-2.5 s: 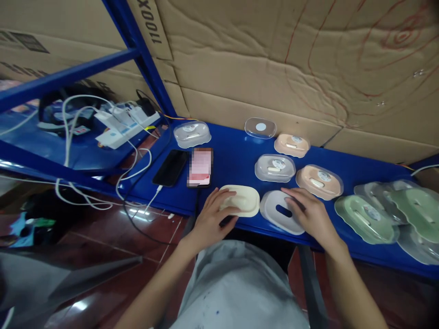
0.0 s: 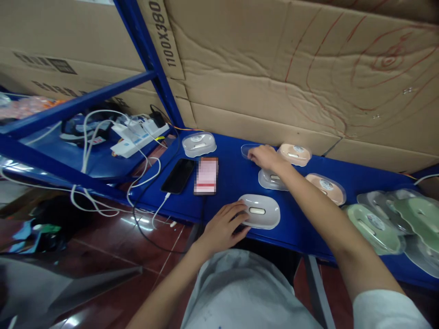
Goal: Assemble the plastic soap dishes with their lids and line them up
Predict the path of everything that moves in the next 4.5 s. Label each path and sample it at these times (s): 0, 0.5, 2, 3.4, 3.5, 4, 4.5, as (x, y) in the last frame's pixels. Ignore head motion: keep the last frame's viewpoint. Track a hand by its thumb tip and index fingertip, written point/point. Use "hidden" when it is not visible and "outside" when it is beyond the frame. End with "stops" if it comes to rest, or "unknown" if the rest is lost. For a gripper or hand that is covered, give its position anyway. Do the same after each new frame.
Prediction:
gray slotted soap dish insert: (259, 211) (257, 212) (255, 209) (245, 166) (245, 165) (249, 156) (242, 152)
clear lid with sticker: (252, 152) (266, 187) (256, 204) (236, 147) (236, 147) (236, 147) hidden
gray slotted soap dish insert: (272, 181) (272, 181) (272, 181) (272, 168) (272, 168) (278, 159) (280, 159)
left hand: (248, 227)/(251, 219) (247, 227)/(248, 211) (246, 222)/(249, 211) (246, 174)/(247, 170) (246, 169)/(246, 168) (247, 163)/(248, 160) (239, 158)/(243, 155)
right hand: (250, 158)/(248, 157) (263, 175)/(253, 174) (269, 224)/(262, 207) (268, 178)/(268, 168) (270, 177)/(270, 170) (280, 166)/(276, 165) (293, 155)/(292, 147)

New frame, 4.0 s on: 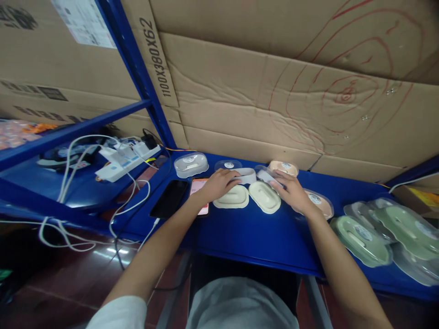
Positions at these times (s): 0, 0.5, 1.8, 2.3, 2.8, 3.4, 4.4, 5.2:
gray slotted soap dish insert: (241, 175) (235, 171) (229, 169) stops
gray slotted soap dish insert: (268, 177) (271, 176) (255, 193) (254, 183) (256, 184) (260, 167) stops
peach slotted soap dish insert: (320, 207) (320, 207) (320, 207) (303, 198) (298, 195) (301, 189) stops
clear lid with sticker: (318, 200) (318, 200) (318, 200) (305, 195) (315, 184) stops
green slotted soap dish insert: (361, 241) (361, 241) (361, 241) (361, 241) (361, 241) (361, 241) (275, 209) (254, 184)
clear lid with sticker: (364, 235) (364, 235) (364, 235) (364, 235) (364, 235) hidden (277, 205) (265, 166)
left hand: (240, 181)/(240, 179) (231, 177)/(235, 173) (242, 196)/(243, 177) (244, 184)/(247, 179) (247, 206)/(251, 193) (241, 183)/(244, 179) (236, 186)/(240, 174) (245, 187)/(246, 178)
right hand: (271, 183)/(268, 182) (282, 172)/(280, 163) (290, 163)/(285, 160) (303, 203)/(300, 188) (298, 205)/(295, 197) (316, 197)/(312, 186) (280, 222)/(272, 197) (258, 173)/(258, 157)

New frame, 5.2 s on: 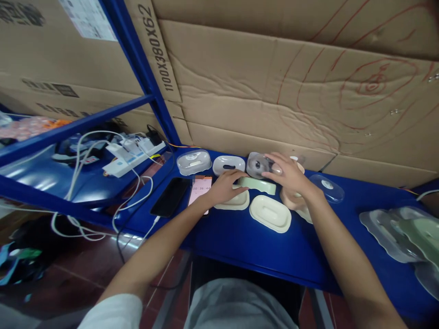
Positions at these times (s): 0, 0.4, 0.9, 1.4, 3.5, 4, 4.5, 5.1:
green slotted soap dish insert: (257, 186) (254, 183) (254, 185) (249, 184) (266, 160) stops
green slotted soap dish insert: (422, 238) (422, 238) (422, 238) (422, 238) (422, 238) (394, 235) (373, 233) (260, 232)
clear lid with sticker: (427, 234) (427, 234) (427, 234) (427, 234) (427, 234) (404, 234) (384, 233) (292, 178)
left hand: (248, 188)/(250, 178) (247, 186)/(251, 176) (251, 189)/(254, 176) (250, 190)/(252, 180) (254, 268)/(264, 257) (253, 261)/(261, 256) (274, 283)/(264, 229) (263, 253)/(242, 213)
right hand: (263, 174)/(263, 156) (254, 189)/(254, 191) (253, 182)/(255, 187) (252, 185)/(257, 188) unknown

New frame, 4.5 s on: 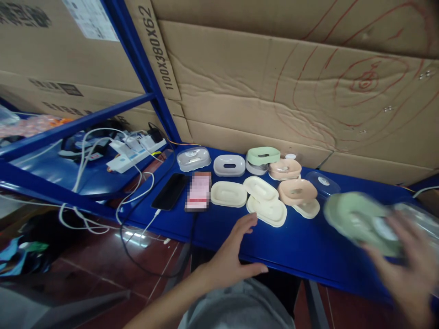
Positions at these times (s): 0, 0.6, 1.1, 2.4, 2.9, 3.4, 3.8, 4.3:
green slotted soap dish insert: (362, 224) (250, 226) (242, 216) (265, 190) stops
clear lid with sticker: (370, 222) (285, 172) (282, 166) hidden hidden hidden hidden hidden
cream soap dish base: hidden (256, 241) (249, 235) (261, 177) stops
gray slotted soap dish insert: hidden hidden hidden hidden hidden (294, 261) (252, 245) (238, 223)
clear lid with sticker: hidden hidden hidden hidden hidden (297, 257) (289, 202) (298, 188)
cream soap dish base: hidden hidden hidden hidden hidden hidden (261, 267) (252, 235)
left hand: (266, 270)/(258, 220) (256, 243)/(238, 205) (249, 232)/(233, 202) (242, 228)/(244, 213) (248, 231)/(253, 227) (261, 291)/(260, 222) (260, 277)/(254, 217) (253, 246)/(234, 207)
right hand: (337, 243)/(361, 221) (278, 193)/(280, 172) (259, 226)/(250, 212) unknown

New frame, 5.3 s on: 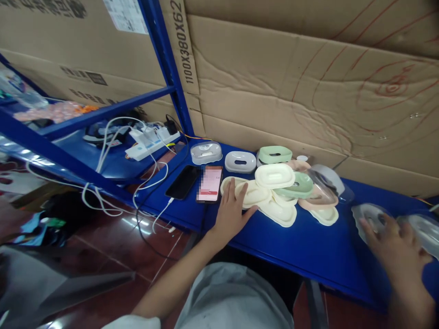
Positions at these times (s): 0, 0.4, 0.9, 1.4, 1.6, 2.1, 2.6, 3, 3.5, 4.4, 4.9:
cream soap dish base: (279, 210) (279, 210) (279, 210) (279, 210) (279, 210) (279, 210) (279, 210) (279, 210) (279, 210) (284, 211) (291, 219)
gray slotted soap dish insert: (374, 225) (376, 235) (264, 244) (256, 223) (263, 221) (298, 167) (299, 172) stops
clear lid with sticker: (377, 220) (390, 237) (305, 225) (299, 163) (299, 163) hidden hidden hidden hidden hidden hidden
cream soap dish base: hidden hidden hidden hidden hidden (267, 234) (265, 229) (308, 230) (277, 243) (264, 236) (266, 236)
left hand: (256, 207)/(248, 185) (258, 218)/(252, 192) (271, 273)/(255, 216) (262, 247)/(242, 203) (270, 247)/(247, 198) (281, 262)/(264, 210) (272, 252)/(253, 207) (258, 247)/(260, 236) (263, 270)/(268, 242) (249, 250)/(253, 249) (252, 252)/(252, 246)
right hand: (359, 221)/(383, 207) (369, 243)/(399, 232) (294, 239)/(296, 209) (283, 223)/(277, 195) (273, 249)/(265, 223) (301, 182)/(299, 169) (277, 254)/(270, 233) (317, 258)/(312, 245) (289, 270)/(280, 258) (292, 230)/(288, 225) (301, 227)/(306, 234)

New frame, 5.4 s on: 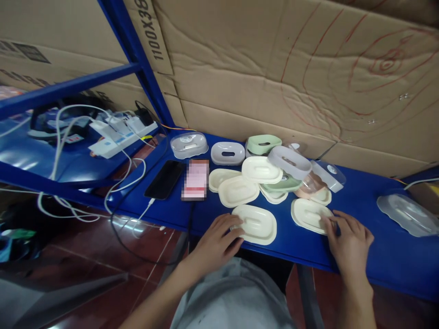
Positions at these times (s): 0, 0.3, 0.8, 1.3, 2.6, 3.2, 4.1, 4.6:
clear lid with sticker: (312, 182) (312, 182) (312, 182) (312, 182) (302, 177) (259, 226) (253, 228) (319, 227)
gray slotted soap dish insert: (289, 162) (289, 162) (290, 159) (256, 228) (256, 226) (257, 230) (252, 230) (313, 225)
left hand: (239, 238)/(245, 236) (239, 239)/(245, 238) (240, 240)/(246, 234) (241, 243)/(249, 231) (242, 243)/(250, 230) (243, 243)/(241, 210) (241, 244)/(243, 217) (239, 242)/(243, 218)
right hand: (324, 220)/(325, 221) (299, 216)/(293, 205) (294, 179)/(293, 168) (270, 253)/(262, 243) (298, 183)/(303, 169) (274, 248)/(271, 230) (261, 248)/(253, 234) (317, 247)/(332, 238)

